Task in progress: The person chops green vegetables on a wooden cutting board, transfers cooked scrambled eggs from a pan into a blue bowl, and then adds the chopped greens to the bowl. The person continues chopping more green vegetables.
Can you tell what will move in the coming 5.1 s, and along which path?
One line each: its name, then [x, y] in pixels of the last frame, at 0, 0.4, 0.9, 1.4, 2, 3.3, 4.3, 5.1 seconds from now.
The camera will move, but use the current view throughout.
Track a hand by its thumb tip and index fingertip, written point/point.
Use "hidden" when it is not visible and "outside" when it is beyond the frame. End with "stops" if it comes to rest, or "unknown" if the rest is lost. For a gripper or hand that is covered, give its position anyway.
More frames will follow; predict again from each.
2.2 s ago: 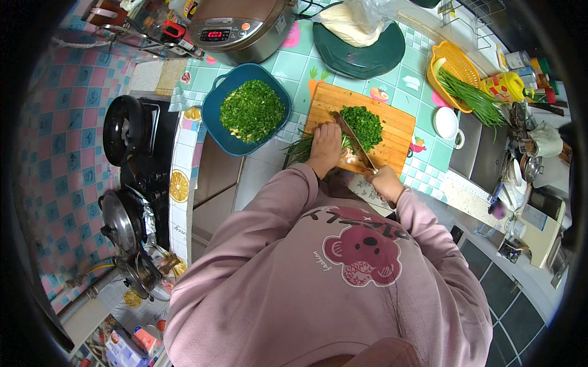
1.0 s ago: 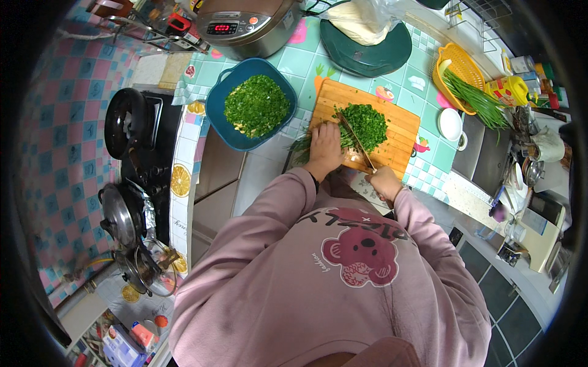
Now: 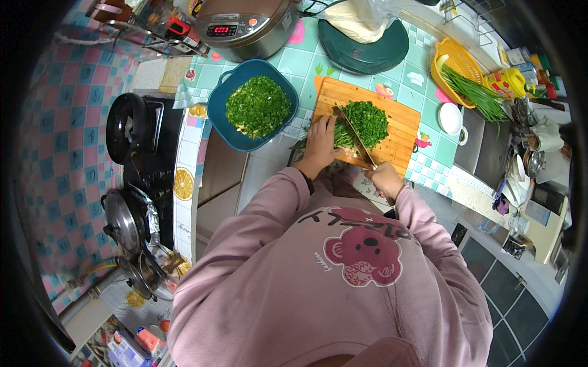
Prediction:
kitchen knife: [355, 137] [352, 138] [351, 125] [368, 128] [358, 131] [346, 123] [344, 126] [350, 136]
left hand: [341, 149]/[331, 117] [342, 145]/[336, 124] [340, 142]/[338, 124] [342, 145]/[343, 118] [354, 141]/[335, 115] [342, 144]/[336, 121] [343, 142]/[336, 122] [340, 143]/[340, 134]
right hand: [364, 171]/[371, 184] [361, 171]/[367, 181] [359, 155]/[365, 169] [373, 166]/[377, 175] [369, 168]/[377, 180] [352, 153]/[359, 166] [346, 150]/[357, 164] [355, 167]/[363, 176]

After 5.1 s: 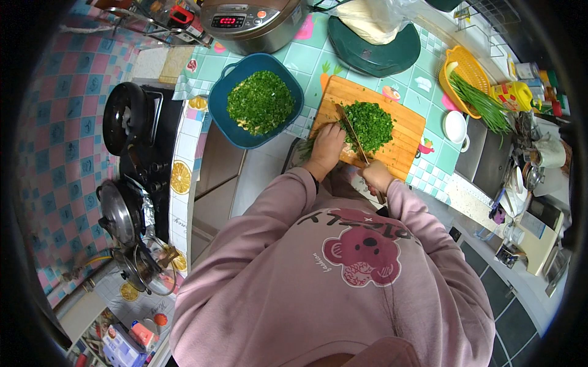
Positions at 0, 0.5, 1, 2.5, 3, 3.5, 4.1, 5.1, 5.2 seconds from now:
kitchen knife: [354, 137] [353, 129] [349, 134] [347, 138] [351, 124] [354, 136] [352, 125] [344, 131] [342, 125]
right hand: [356, 168]/[364, 178] [357, 161]/[365, 177] [356, 169]/[359, 176] [354, 172]/[357, 182] [350, 156]/[354, 165] [356, 163]/[358, 167] [354, 156]/[360, 170] [348, 164]/[354, 173] [346, 158]/[351, 166]

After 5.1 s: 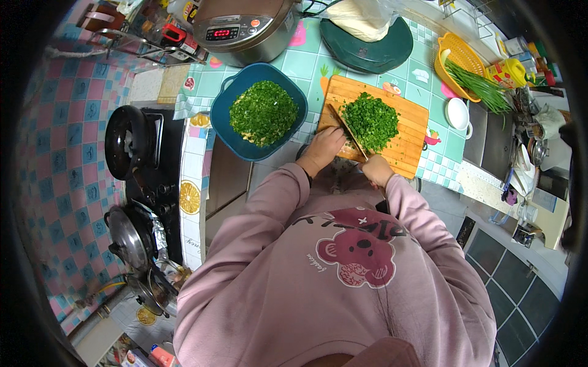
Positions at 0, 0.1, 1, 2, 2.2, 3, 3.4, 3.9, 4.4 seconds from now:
kitchen knife: [350, 133] [347, 127] [352, 132] [349, 131] [348, 122] [342, 125] [343, 128] [345, 128] [348, 123]
right hand: [358, 166]/[364, 174] [355, 159]/[361, 168] [361, 164]/[366, 173] [360, 162]/[365, 172] [356, 154]/[360, 166] stops

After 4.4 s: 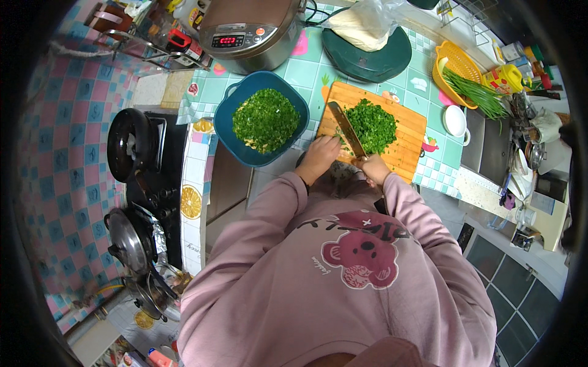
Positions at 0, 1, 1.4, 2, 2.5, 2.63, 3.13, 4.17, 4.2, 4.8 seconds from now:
kitchen knife: [348, 131] [348, 127] [356, 129] [342, 134] [348, 139] [342, 138] [345, 144] [356, 125] [357, 126] [349, 132]
left hand: [336, 150]/[340, 145] [330, 146]/[331, 140] [339, 142]/[341, 135] [336, 143]/[339, 139] [331, 145]/[330, 140] [333, 145]/[334, 142] [332, 147]/[333, 146] [335, 138]/[333, 131] [334, 137]/[333, 130] [332, 145]/[332, 140]
right hand: [354, 161]/[361, 174] [354, 159]/[360, 168] [361, 161]/[367, 171] [353, 163]/[360, 172] [357, 171]/[364, 180] [355, 169]/[360, 178] [354, 174]/[360, 182] [358, 157]/[365, 168] [359, 158]/[366, 168] [357, 166]/[365, 176]

